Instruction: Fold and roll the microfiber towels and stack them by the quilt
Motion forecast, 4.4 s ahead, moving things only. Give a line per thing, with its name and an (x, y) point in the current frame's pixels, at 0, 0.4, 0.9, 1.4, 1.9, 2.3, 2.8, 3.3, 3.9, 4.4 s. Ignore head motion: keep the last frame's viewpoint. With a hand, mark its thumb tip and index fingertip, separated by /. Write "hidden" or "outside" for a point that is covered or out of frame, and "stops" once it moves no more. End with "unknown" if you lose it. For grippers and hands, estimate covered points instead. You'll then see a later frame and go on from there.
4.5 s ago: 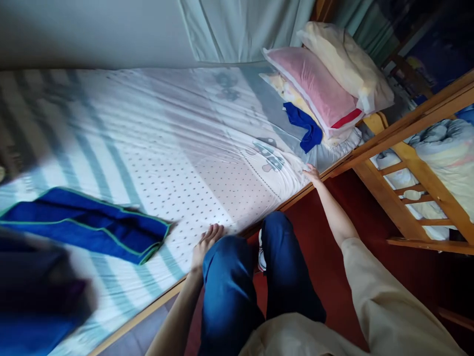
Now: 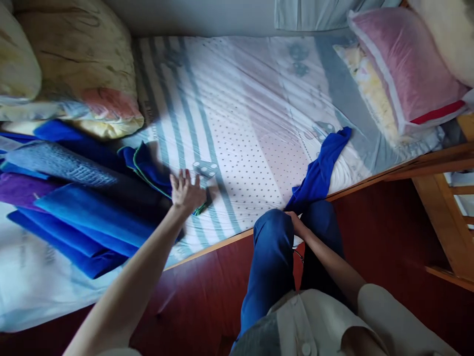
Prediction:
blue towel with green trim: (159, 176) (168, 182) stops
plain royal blue towel: (320, 173) (362, 188) outside hidden outside (252, 176) (325, 229) (312, 144) (286, 166) (285, 165)
left hand: (203, 187)/(197, 175) (307, 217)/(304, 188) unknown
right hand: (280, 216)/(284, 223) (337, 216)/(330, 217) unknown

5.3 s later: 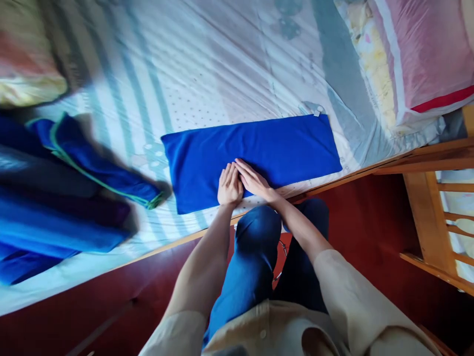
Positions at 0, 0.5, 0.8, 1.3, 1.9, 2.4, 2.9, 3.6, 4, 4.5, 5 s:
left hand: (241, 179)/(240, 164) (239, 180)/(240, 166) (239, 180)/(239, 167) (202, 181)/(207, 171) (239, 160)/(235, 146) (201, 147)/(186, 134) (201, 144)/(183, 130) (203, 150)/(183, 127) (202, 149)/(183, 126) (203, 152)/(183, 127) (208, 198)/(189, 177)
right hand: (239, 172)/(224, 159) (309, 153)/(307, 146) (323, 152)/(324, 143) (321, 156)/(323, 142) (320, 158)/(323, 141) (320, 154)/(323, 141) (301, 145)/(303, 135) (305, 127)/(309, 114) (317, 122)/(322, 110) (313, 146)/(315, 132) (328, 156)/(331, 145)

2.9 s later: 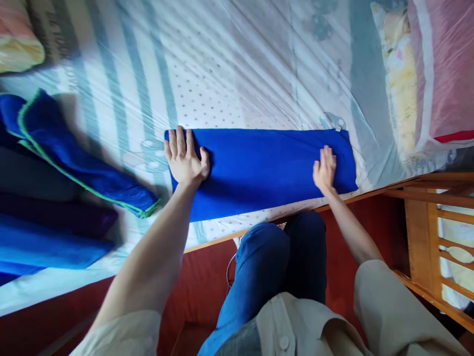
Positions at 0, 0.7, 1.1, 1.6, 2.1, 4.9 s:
left hand: (209, 149)/(189, 130) (211, 156)/(190, 126) (211, 156)/(190, 126) (211, 159)/(190, 126) (211, 210)/(192, 184) (280, 148)/(278, 135)
right hand: (316, 160)/(318, 149) (322, 140)/(327, 126) (334, 136)/(340, 123) (327, 160)/(330, 146) (341, 173)/(345, 161) (281, 195)/(278, 194)

